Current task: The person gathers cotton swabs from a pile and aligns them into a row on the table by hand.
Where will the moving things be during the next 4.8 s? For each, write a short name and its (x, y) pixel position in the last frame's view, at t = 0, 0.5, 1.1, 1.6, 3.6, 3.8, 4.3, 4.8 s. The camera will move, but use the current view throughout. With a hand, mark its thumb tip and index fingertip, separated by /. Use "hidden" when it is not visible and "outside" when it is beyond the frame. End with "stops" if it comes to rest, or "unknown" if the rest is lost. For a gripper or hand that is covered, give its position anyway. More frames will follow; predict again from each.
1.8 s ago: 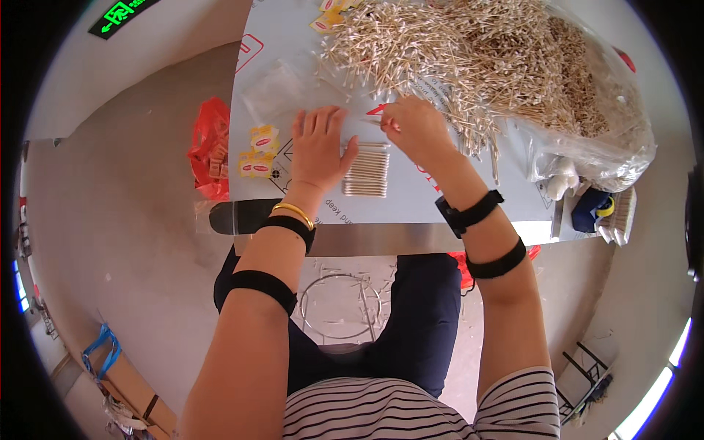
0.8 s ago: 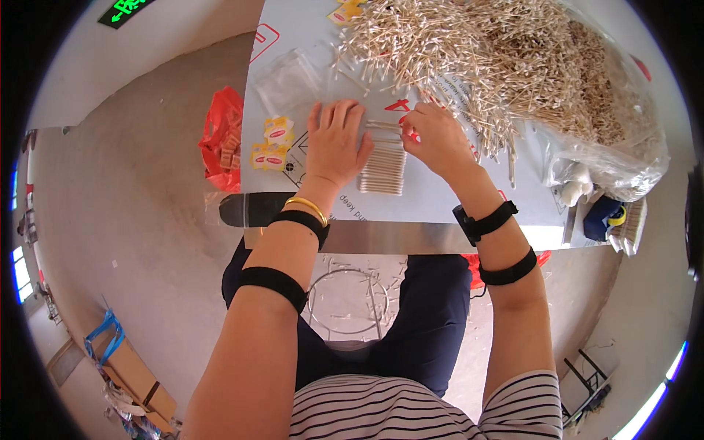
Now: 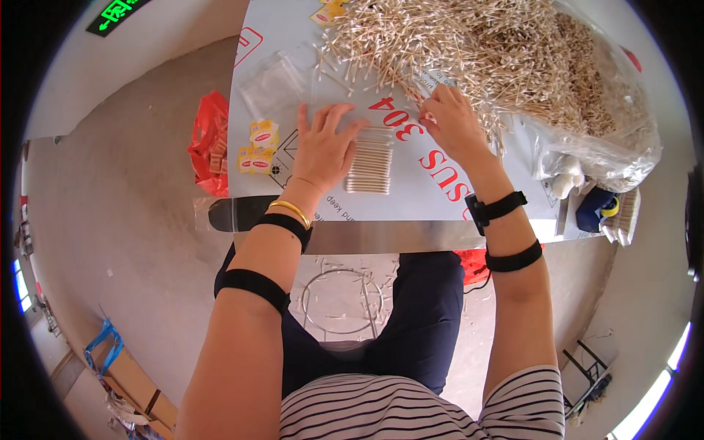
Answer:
wooden cotton swab: (419, 106) (376, 112) (378, 123) (373, 123) (373, 123) (373, 123) hidden hidden
right hand: (427, 121)/(424, 114) (384, 111)/(386, 107) (402, 128)/(403, 123) (426, 111)/(424, 106) (502, 273)/(505, 271) (462, 187)/(466, 183) (379, 117)/(378, 114) (423, 133)/(425, 128)

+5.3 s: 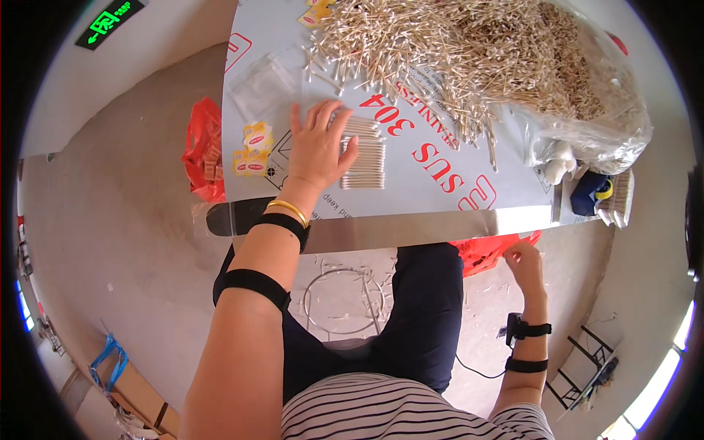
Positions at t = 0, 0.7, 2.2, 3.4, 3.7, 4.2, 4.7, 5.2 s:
wooden cotton swab: hidden hidden (382, 82) (360, 105) stops
right hand: (505, 252)/(509, 252) (429, 125)/(434, 121) (390, 85)/(383, 74) (379, 109)/(382, 106) (383, 102)/(387, 99) (392, 116)/(394, 109) (422, 129)/(425, 125) (480, 199)/(482, 199)

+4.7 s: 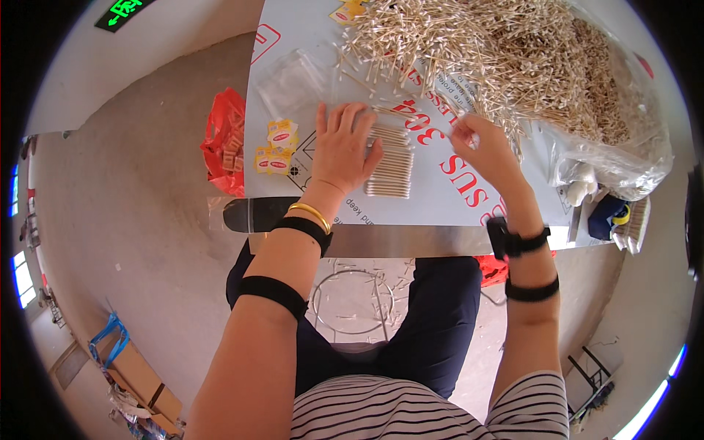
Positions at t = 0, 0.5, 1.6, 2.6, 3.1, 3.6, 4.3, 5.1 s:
left hand: (376, 139)/(372, 118) (372, 137)/(368, 113) (374, 139)/(366, 112) (378, 138)/(383, 104) (377, 139)/(382, 106) (378, 138)/(369, 98) (381, 142)/(382, 109) (385, 143)/(385, 109)
right hand: (453, 140)/(457, 135) (502, 215)/(505, 214) (439, 137)/(445, 136) (417, 116)/(421, 112) (414, 105)/(412, 98) (399, 118)/(399, 116) (420, 139)/(417, 111) (407, 94)/(410, 90)

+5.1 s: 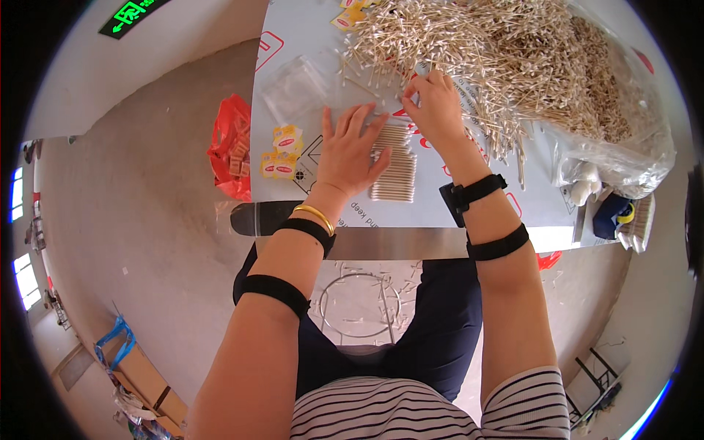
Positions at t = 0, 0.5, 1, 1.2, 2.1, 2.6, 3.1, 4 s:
right hand: (406, 99)/(410, 95) (409, 91)/(397, 83) (388, 93)/(386, 86) (387, 105)/(388, 98) (426, 107)/(426, 102) (411, 116)/(413, 110) (427, 116)/(428, 112) (457, 122)/(456, 118)

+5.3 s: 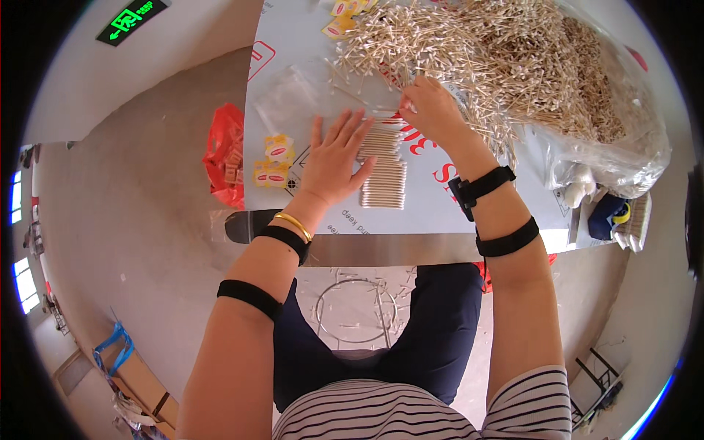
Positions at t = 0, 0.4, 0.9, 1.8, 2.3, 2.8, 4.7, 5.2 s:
right hand: (404, 106)/(405, 106) (390, 111)/(391, 105) (421, 111)/(419, 106) (520, 290)/(523, 288) (460, 153)/(464, 148) (424, 104)/(428, 103) (497, 264)/(506, 266) (434, 127)/(431, 116)

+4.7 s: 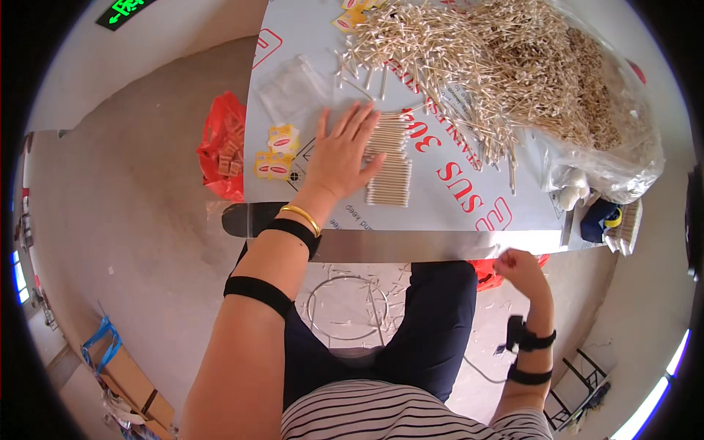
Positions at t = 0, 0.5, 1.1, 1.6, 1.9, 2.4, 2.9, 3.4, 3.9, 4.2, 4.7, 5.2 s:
right hand: (495, 263)/(504, 266) (441, 126)/(439, 115) (397, 102)/(400, 98) (456, 145)/(454, 142) (499, 151)/(487, 160) (504, 152)/(495, 167) (501, 150)/(490, 166) (501, 152)/(490, 167) (421, 121)/(408, 114) (402, 115)/(391, 109) (389, 102)/(392, 99) (404, 100)/(405, 97)

